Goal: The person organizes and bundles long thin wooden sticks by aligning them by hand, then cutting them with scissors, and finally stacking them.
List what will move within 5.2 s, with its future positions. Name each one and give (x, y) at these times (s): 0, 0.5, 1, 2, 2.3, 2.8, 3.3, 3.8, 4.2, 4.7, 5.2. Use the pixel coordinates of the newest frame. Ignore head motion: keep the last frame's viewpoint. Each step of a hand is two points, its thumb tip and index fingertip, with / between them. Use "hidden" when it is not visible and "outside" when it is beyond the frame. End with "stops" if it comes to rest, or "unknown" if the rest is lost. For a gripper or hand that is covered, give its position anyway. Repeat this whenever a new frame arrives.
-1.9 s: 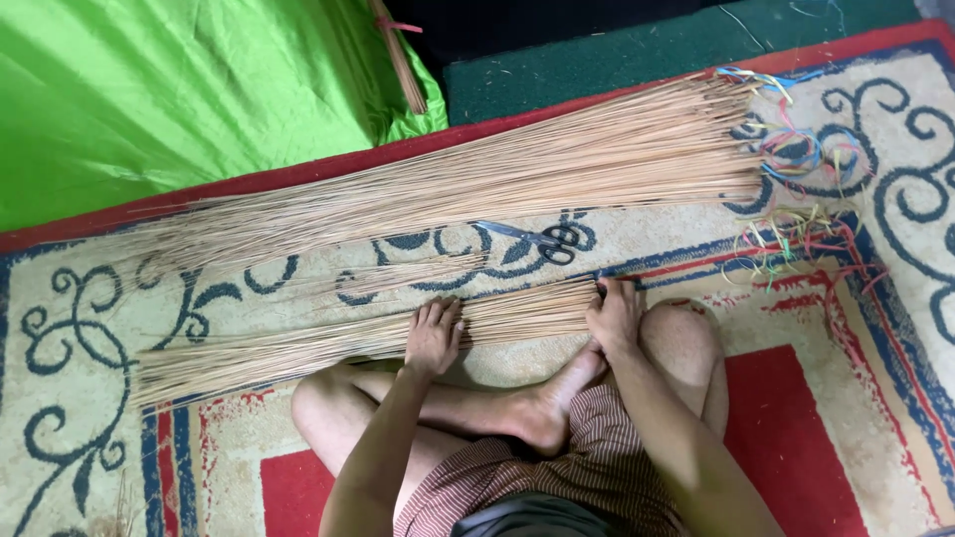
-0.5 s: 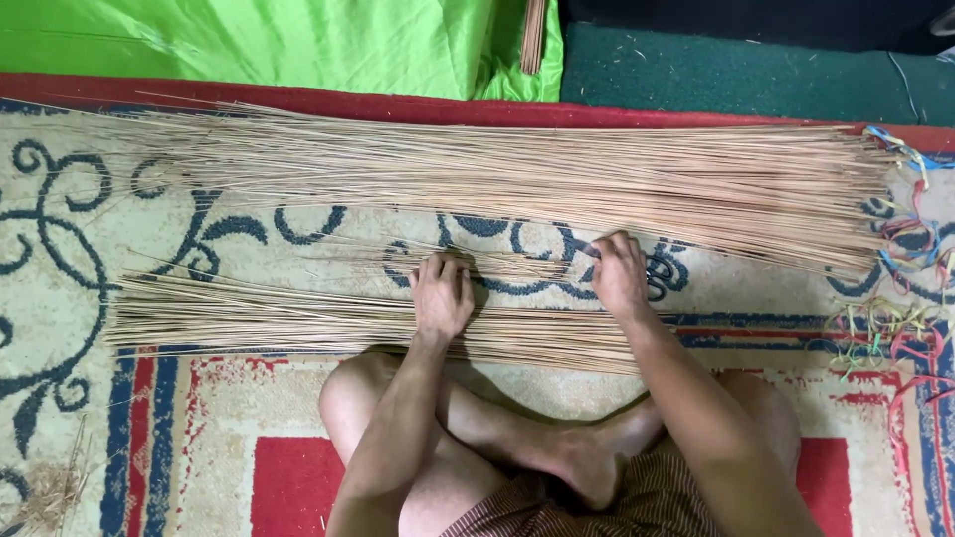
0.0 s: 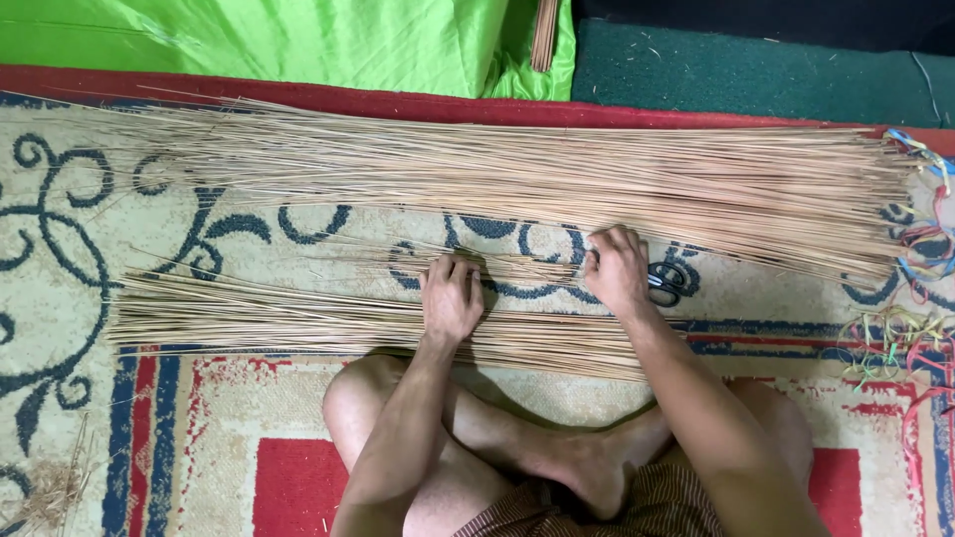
pair of long thin wooden sticks: hidden (543, 259) (540, 294) (565, 351) (544, 353) (474, 347) (474, 331) (468, 303) (461, 300) (463, 306) (474, 344)
left hand: (476, 275)/(476, 273) (478, 273)/(479, 271) (532, 322)/(537, 300) (567, 363)/(561, 359) (569, 376)/(566, 369) (553, 360)/(547, 357) (522, 332)/(525, 324) (507, 318)/(514, 311) (506, 316)/(511, 308) (507, 318)/(507, 311) (529, 345)/(530, 334)
right hand: (590, 258)/(591, 242) (563, 235)/(564, 231) (551, 305)/(551, 302) (664, 377)/(661, 374) (651, 382)/(649, 378) (676, 374)/(674, 371) (693, 353)/(691, 350) (662, 327)/(665, 325) (654, 325)/(658, 323) (672, 338)/(670, 336) (713, 380)/(724, 362)

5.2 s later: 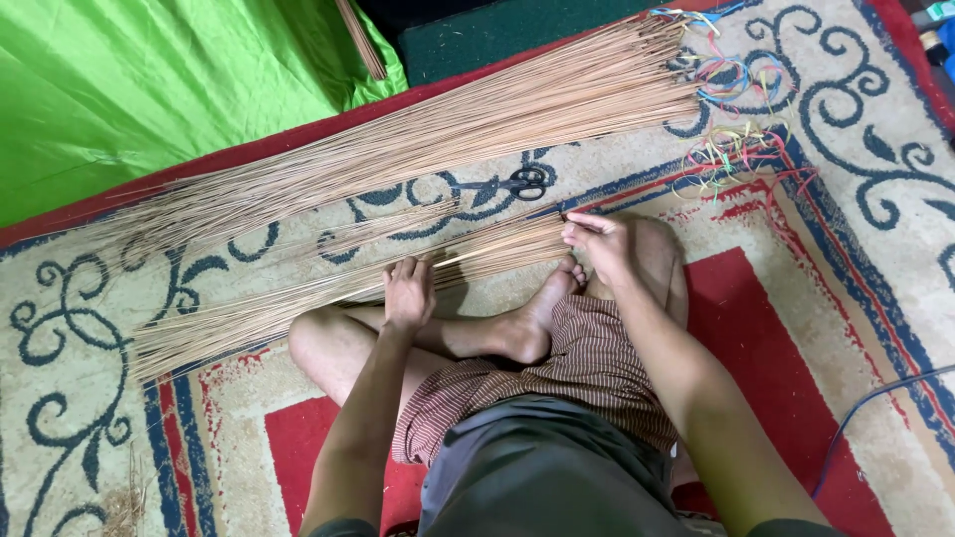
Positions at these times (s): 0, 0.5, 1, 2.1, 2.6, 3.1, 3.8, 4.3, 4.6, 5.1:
pair of long thin wooden sticks: (376, 279) (375, 274) (382, 274) (475, 254) (506, 245) (555, 249) (621, 247) (653, 268) (646, 260) (656, 280)
left hand: (431, 272)/(429, 265) (439, 257)/(439, 260) (444, 255)/(447, 260) (464, 257)/(463, 260) (457, 254)/(454, 257) (478, 262)/(474, 263) (468, 268)/(471, 267) (484, 264)/(482, 269) (450, 260)/(452, 262) (469, 264)/(463, 254)
right hand: (569, 228)/(573, 213) (585, 214)/(592, 204) (582, 208)/(590, 196) (551, 251)/(549, 255) (549, 246)/(547, 251) (524, 257)/(521, 264) (536, 258)/(528, 262) (519, 264)/(514, 271) (541, 257)/(539, 260) (511, 260)/(509, 266)

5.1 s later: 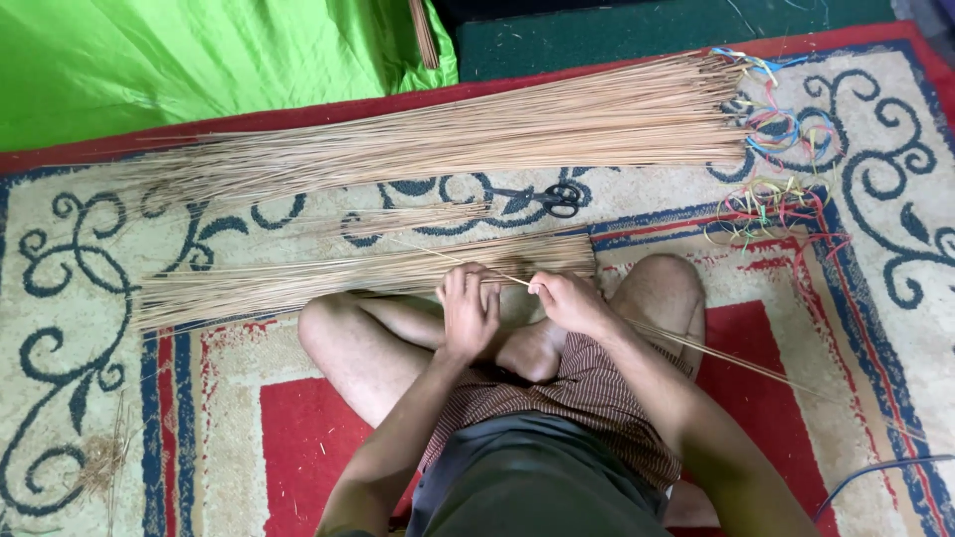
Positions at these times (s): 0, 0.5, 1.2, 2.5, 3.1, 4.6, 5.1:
black-handled scissors: (540, 197) (540, 197) (555, 191) (519, 245) (512, 246) (537, 252) (561, 205)
pair of long thin wooden sticks: (686, 343) (683, 376) (627, 313) (695, 367) (691, 355) (705, 389) (682, 384)
left hand: (497, 288)/(494, 277) (491, 259)/(496, 243) (492, 243)/(475, 223) (506, 288)/(474, 258) (511, 290)/(481, 261) (536, 299)/(506, 273) (520, 298)/(489, 275)
right hand: (540, 292)/(537, 297) (538, 282)/(534, 292) (575, 206)/(579, 193) (538, 277)/(571, 247) (533, 270)/(558, 243) (553, 268)/(572, 257) (576, 226)/(584, 210)

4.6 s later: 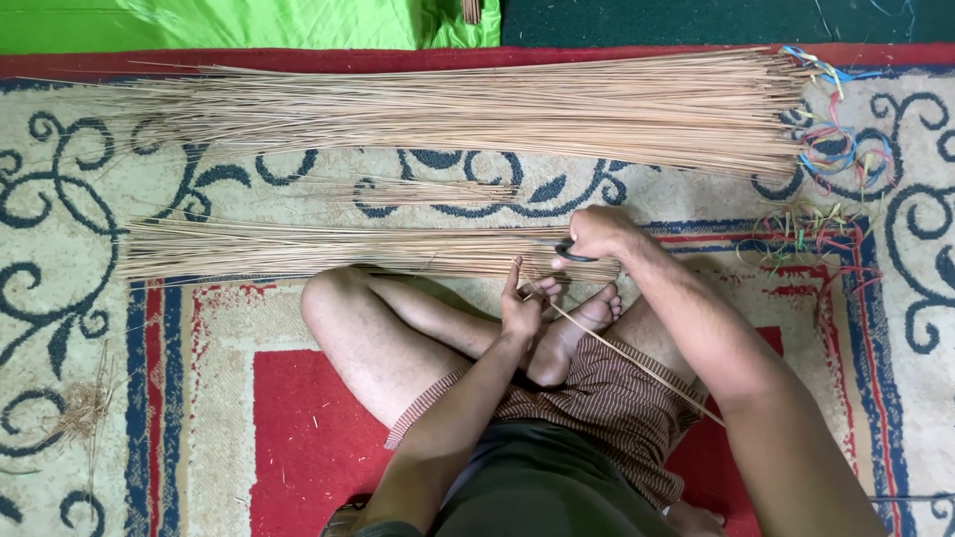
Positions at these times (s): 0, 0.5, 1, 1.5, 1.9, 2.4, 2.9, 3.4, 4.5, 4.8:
black-handled scissors: (557, 249) (581, 199) stops
pair of long thin wooden sticks: (698, 407) (676, 398) (672, 395) (695, 309) (710, 297) (581, 253) (501, 249) (448, 254) (407, 239) (407, 234)
left hand: (542, 291)/(514, 259) (526, 288)/(496, 259) (510, 273)/(474, 249) (462, 243)/(436, 235) (529, 272)/(529, 254) (444, 251)/(447, 248) (470, 247)/(466, 248) (472, 259)/(474, 254) (454, 236)/(450, 234) (447, 233)/(440, 229)
right hand: (566, 264)/(587, 255) (595, 220)/(605, 204) (560, 270)/(560, 286) (582, 271)/(579, 280) (554, 272)/(546, 275) (598, 266)/(590, 269) (586, 271)/(577, 267) (568, 263)/(566, 264) (629, 248)/(630, 241) (625, 247)/(627, 238)

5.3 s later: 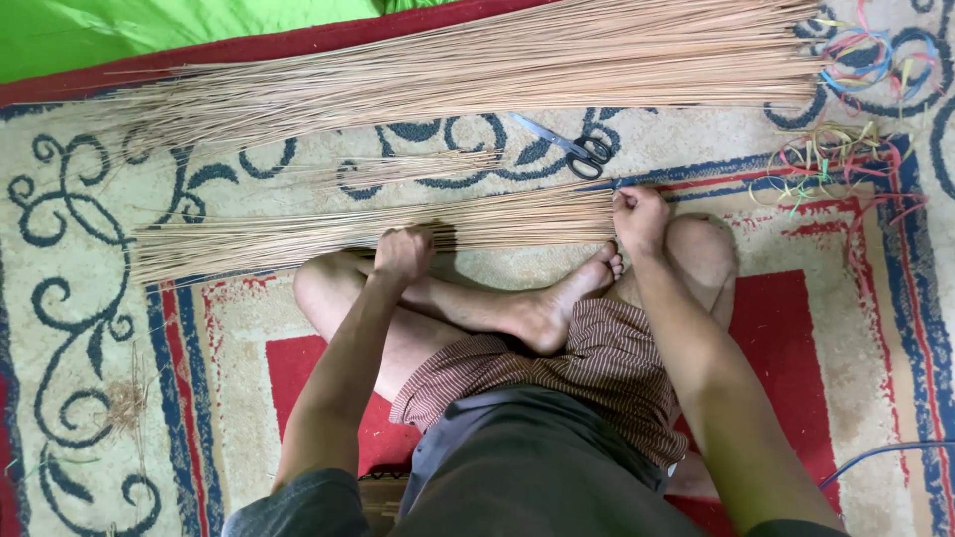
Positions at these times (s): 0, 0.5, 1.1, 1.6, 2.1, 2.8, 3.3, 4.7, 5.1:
left hand: (425, 249)/(423, 249) (418, 253)/(417, 258) (430, 217)/(434, 216) (438, 216)/(430, 201) (448, 277)/(434, 220) (446, 277)/(434, 226) (450, 265)/(430, 225) (446, 254)/(427, 224) (445, 255)/(425, 227)
right hand: (617, 194)/(619, 186) (556, 234)/(555, 232) (553, 247)/(552, 245) (554, 244)/(553, 238) (545, 273)/(560, 210) (550, 239)/(595, 192) (601, 206)/(602, 200) (610, 210)/(602, 201) (609, 214)/(600, 206)

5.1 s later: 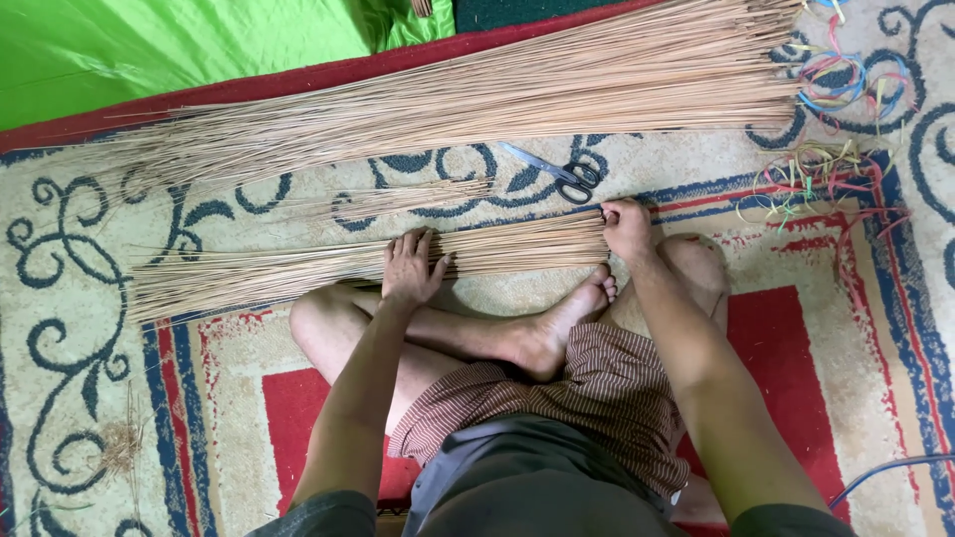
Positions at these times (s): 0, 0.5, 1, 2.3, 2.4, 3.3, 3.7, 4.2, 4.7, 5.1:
few long thin wooden sticks: hidden hidden hidden hidden hidden hidden hidden (479, 138) (481, 143) (473, 193)
left hand: (448, 259)/(428, 232) (439, 255)/(414, 234) (436, 252)/(412, 237) (441, 251)/(420, 234) (443, 252)/(421, 234) (422, 148)/(420, 134) (442, 113)/(431, 77) (444, 152)/(455, 132) (433, 150)/(431, 147) (454, 204)/(455, 201)
right hand: (609, 215)/(600, 206) (553, 271)/(561, 215) (555, 271)/(561, 214) (636, 188)/(617, 196) (636, 191)/(621, 196) (486, 147)/(486, 137) (486, 154)/(487, 143) (509, 140)/(502, 120) (515, 128)/(513, 124) (493, 194)/(491, 191)

